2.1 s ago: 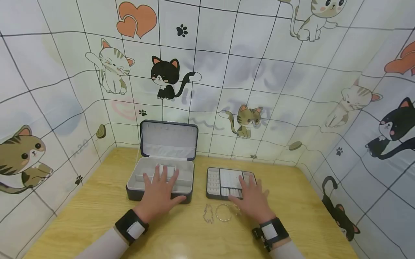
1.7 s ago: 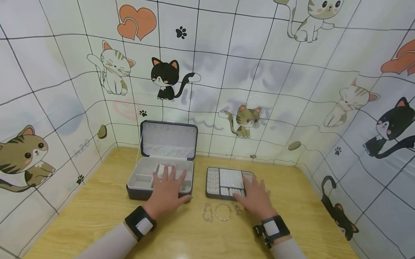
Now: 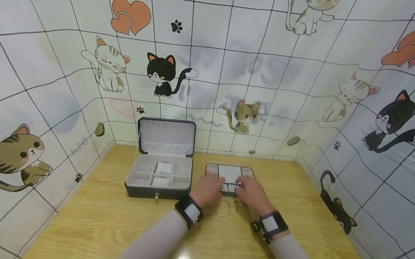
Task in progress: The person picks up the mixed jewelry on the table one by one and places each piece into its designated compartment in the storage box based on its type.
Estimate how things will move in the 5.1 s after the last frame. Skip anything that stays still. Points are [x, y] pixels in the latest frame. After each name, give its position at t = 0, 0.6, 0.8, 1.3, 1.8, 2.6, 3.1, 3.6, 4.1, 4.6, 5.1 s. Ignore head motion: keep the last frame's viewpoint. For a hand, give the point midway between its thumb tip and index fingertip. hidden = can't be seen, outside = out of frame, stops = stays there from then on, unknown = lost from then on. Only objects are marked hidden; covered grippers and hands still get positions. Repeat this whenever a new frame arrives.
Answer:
small silver earring: [237, 204] [237, 204] [237, 204] [237, 204] hidden hidden hidden hidden [239, 190] [240, 186] [242, 181]
right hand: [238, 187] [239, 198] [239, 200] [239, 204] [240, 204] [239, 202] [238, 200] [241, 200] [241, 193] [242, 187] [244, 180]

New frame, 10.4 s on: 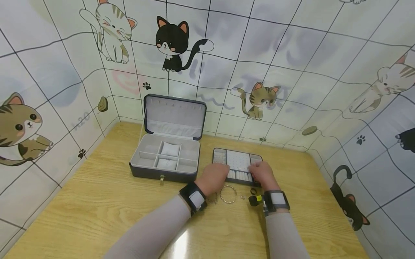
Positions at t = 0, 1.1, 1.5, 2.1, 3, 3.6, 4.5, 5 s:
right hand: [253, 171] [252, 169] [254, 166] [250, 165] [243, 186] [245, 189] [245, 196] [245, 197]

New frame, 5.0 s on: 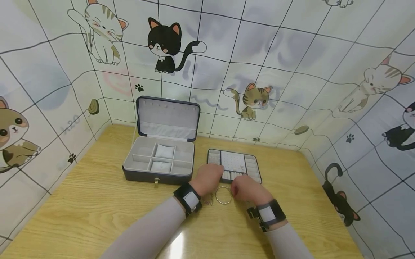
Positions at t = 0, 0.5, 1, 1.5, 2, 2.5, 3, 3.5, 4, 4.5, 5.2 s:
small silver earring: hidden hidden hidden [237, 187] [237, 182] [237, 180] [240, 174] [240, 169] stops
right hand: [240, 197] [240, 196] [241, 195] [240, 189] [242, 181] [240, 179] [242, 174] [243, 171] [242, 170] [243, 168] [242, 167]

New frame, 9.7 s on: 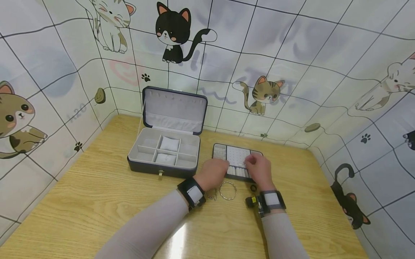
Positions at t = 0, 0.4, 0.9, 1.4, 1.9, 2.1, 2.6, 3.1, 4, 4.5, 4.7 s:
right hand: [249, 161] [248, 163] [247, 164] [245, 164] [246, 165] [247, 165] [246, 164] [248, 163] [258, 158] [257, 166] [254, 171]

